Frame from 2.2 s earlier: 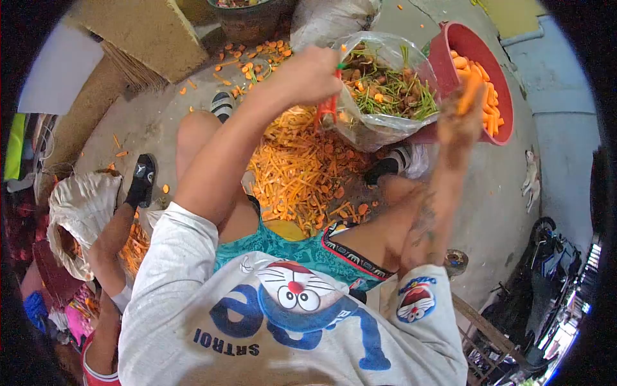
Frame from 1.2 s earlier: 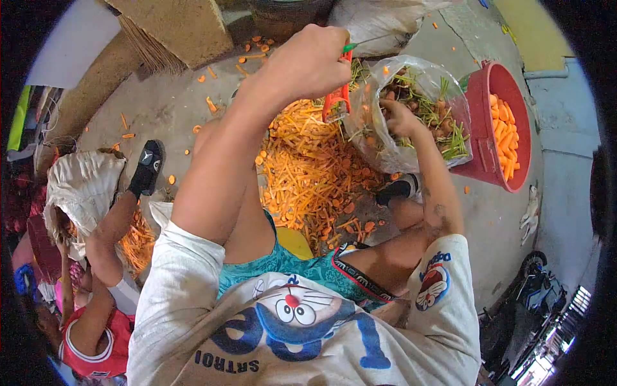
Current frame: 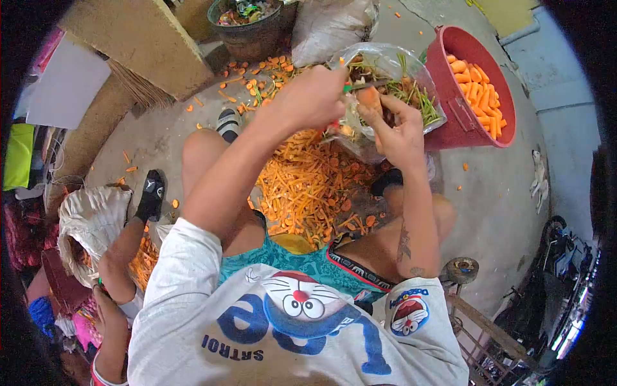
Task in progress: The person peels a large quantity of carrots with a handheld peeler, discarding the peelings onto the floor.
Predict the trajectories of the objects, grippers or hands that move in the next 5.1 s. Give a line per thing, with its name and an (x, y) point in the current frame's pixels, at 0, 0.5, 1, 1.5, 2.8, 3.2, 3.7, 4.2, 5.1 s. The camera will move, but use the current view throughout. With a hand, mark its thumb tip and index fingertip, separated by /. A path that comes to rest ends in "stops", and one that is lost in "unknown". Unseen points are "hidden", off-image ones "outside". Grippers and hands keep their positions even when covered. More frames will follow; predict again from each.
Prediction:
orange vegetable peeler: (334, 125) (331, 68) (367, 91) (371, 90) (327, 40) (324, 40) (362, 78) (388, 111) (339, 45)
green-handled knife: (349, 88) (306, 43) (333, 51) (330, 59) (269, 29) (269, 30) (317, 61) (340, 79) (273, 34)
carrot: (371, 108) (394, 88) (386, 114) (393, 121) (389, 111) (390, 113) (400, 112) (405, 131) (400, 111)
left hand: (333, 95)/(329, 86) (332, 57)/(320, 48) (370, 78)/(360, 72) (375, 78)/(363, 65) (319, 25)/(314, 25) (310, 21)/(306, 21) (344, 59)/(332, 49) (388, 97)/(377, 81) (316, 26)/(310, 26)
right hand: (363, 112)/(371, 106) (409, 95)/(403, 88) (398, 94)/(377, 83) (408, 104)/(386, 87) (406, 110)/(376, 95) (407, 108)/(378, 96) (417, 103)/(393, 91) (421, 101)/(398, 90) (420, 111)/(391, 98)

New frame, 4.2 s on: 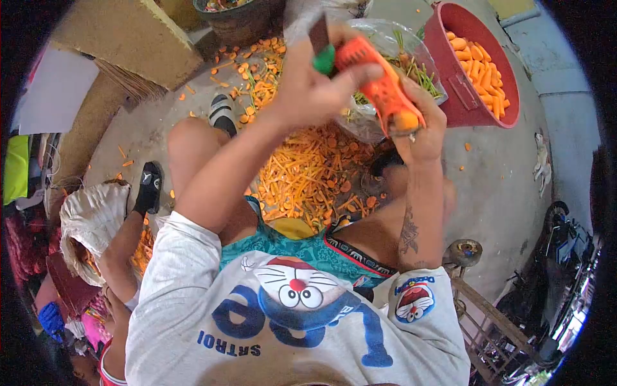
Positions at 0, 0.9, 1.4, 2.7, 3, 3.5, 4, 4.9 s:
orange vegetable peeler: (380, 85) (321, 16) (334, 101) (291, 87) (278, 71) (263, 59) (309, 90) (359, 62)
green-handled knife: (323, 52) (247, 11) (340, 57) (296, 38) (279, 23) (264, 14) (322, 39) (314, 26)
carrot: (401, 108) (395, 86) (382, 78) hidden hidden hidden hidden hidden
carrot: hidden hidden hidden hidden hidden hidden (366, 64) (392, 90)
left hand: (379, 69)/(366, 53) outside (340, 72)/(332, 60) (289, 53)/(286, 42) (272, 39)/(269, 30) (256, 32)/(253, 27) (316, 55)/(313, 38) (358, 48)/(348, 40)
right hand: (418, 75)/(393, 63) (417, 85)/(384, 71) (401, 76)/(373, 68) (501, 69)/(481, 55) (367, 44)/(361, 43) (337, 44)/(344, 46) (363, 55)/(357, 55) (405, 77)/(385, 63)

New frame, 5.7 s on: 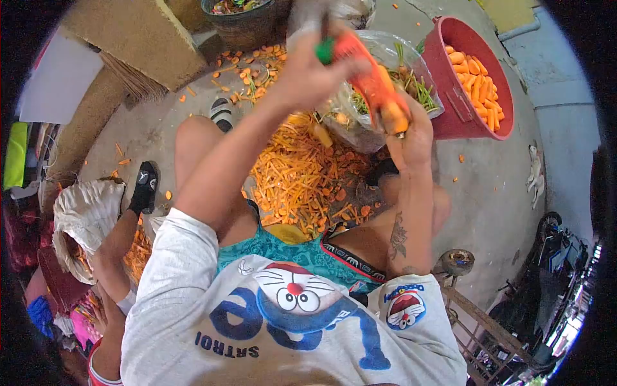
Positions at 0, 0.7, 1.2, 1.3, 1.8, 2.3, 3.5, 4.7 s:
orange vegetable peeler: (368, 75) (381, 90) (354, 53) (322, 24) (377, 90) (353, 55) (337, 122) (302, 92)
green-handled knife: (325, 44) (336, 62) (305, 27) (271, 11) (335, 68) (302, 29) (351, 77) (308, 44)
left hand: (351, 43)/(342, 36) (375, 76)/(366, 64) (360, 56)/(348, 41) (312, 10)/(303, 10) (374, 81)/(368, 66) (343, 44)/(334, 31) (346, 89)/(345, 75) (299, 56)/(297, 47)
right hand: (405, 88)/(383, 76) (411, 93)/(389, 78) (408, 98)/(381, 82) (408, 98)/(378, 83) (410, 88)/(388, 73) (412, 96)/(388, 82) (402, 95)/(377, 90) (493, 74)/(467, 61)

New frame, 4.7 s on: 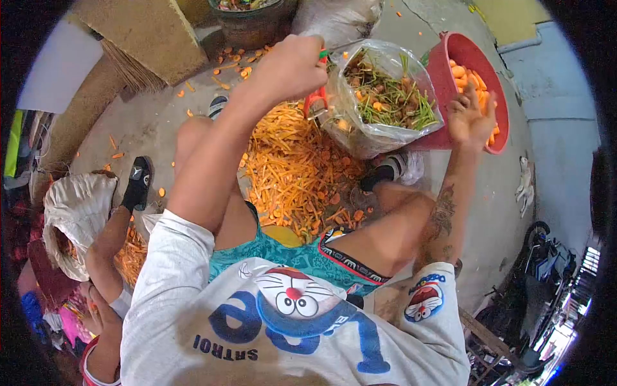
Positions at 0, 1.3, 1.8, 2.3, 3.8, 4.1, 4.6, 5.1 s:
orange vegetable peeler: (315, 100) (310, 86) (326, 120) (333, 48) (396, 113) (359, 59) (394, 109) (351, 45)
green-handled knife: (326, 53) (319, 41) (349, 83) (299, 17) (361, 80) (315, 36) (358, 76) (302, 21)
carrot: hidden (404, 52) (371, 110) (414, 107) (405, 121) (400, 109) (405, 126) (397, 110)
left hand: (316, 65)/(313, 54) (315, 55)/(311, 41) (336, 93)/(332, 77) (332, 38)/(321, 34) (383, 72)/(377, 60) (352, 44)/(341, 37) (396, 95)/(389, 82) (339, 27)/(334, 26)
right hand: (496, 96)/(472, 81) (420, 49)/(419, 47) (367, 101)/(374, 93) (427, 102)/(413, 94) (413, 101)/(392, 84) (415, 106)/(391, 89) (416, 101)/(394, 84) (412, 105)/(389, 89)

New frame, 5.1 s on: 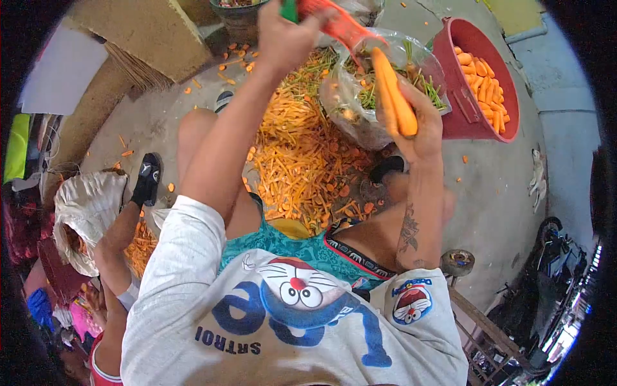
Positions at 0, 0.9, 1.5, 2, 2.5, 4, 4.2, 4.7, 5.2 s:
orange vegetable peeler: (341, 27) (372, 59) (361, 48) (380, 71) (336, 25) (323, 110) (336, 83) (367, 44) (357, 21)
green-handled knife: (289, 8) (332, 35) (314, 26) (330, 36) (284, 9) hidden (340, 53) (356, 20) outside
carrot: (395, 92) (401, 101) (402, 95) (404, 110) (395, 100) (402, 99) (487, 86) hidden hidden
left hand: (328, 10)/(322, 10) (370, 45)/(358, 33) (360, 33)/(350, 29) (377, 64)/(367, 48) (329, 16)/(314, 10) (338, 88)/(327, 78) (342, 65)/(335, 54) (368, 33)/(361, 14) (356, 8)/outside
right hand: (410, 85)/(386, 70) (417, 84)/(396, 70) (412, 88)/(387, 73) (415, 85)/(394, 74) (417, 95)/(389, 82) (406, 89)/(391, 93) (502, 89)/(474, 71) (467, 108)/(454, 103) (395, 78)/(395, 73)

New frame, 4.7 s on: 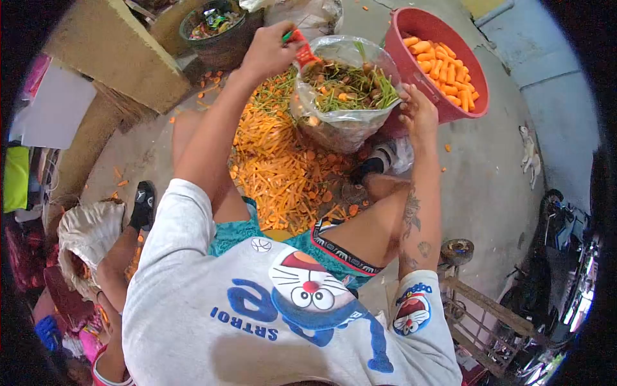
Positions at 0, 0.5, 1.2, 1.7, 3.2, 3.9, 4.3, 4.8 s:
orange vegetable peeler: (304, 52) (286, 35) (250, 44) (258, 48) (323, 73) (314, 66) (323, 82) (295, 47)
green-handled knife: (290, 34) (270, 19) (247, 26) (248, 28) (288, 42) (276, 42) (290, 54) (256, 37)
carrot: hidden hidden hidden (370, 29) (347, 92) (339, 89) (344, 99) (339, 93)
left hand: (302, 42)/(294, 27) (283, 24)/(275, 11) (243, 37)/(241, 27) (255, 34)/(250, 25) (321, 59)/(316, 49) (306, 52)/(296, 42) (307, 50)/(297, 43) (290, 30)/(282, 29)
right hand: (414, 88)/(403, 87) (342, 77)/(343, 73) (311, 80)/(319, 75) (378, 27)/(378, 25) (351, 74)/(335, 67) (345, 75)/(329, 68) (345, 76)/(327, 67) (348, 79)/(329, 71)

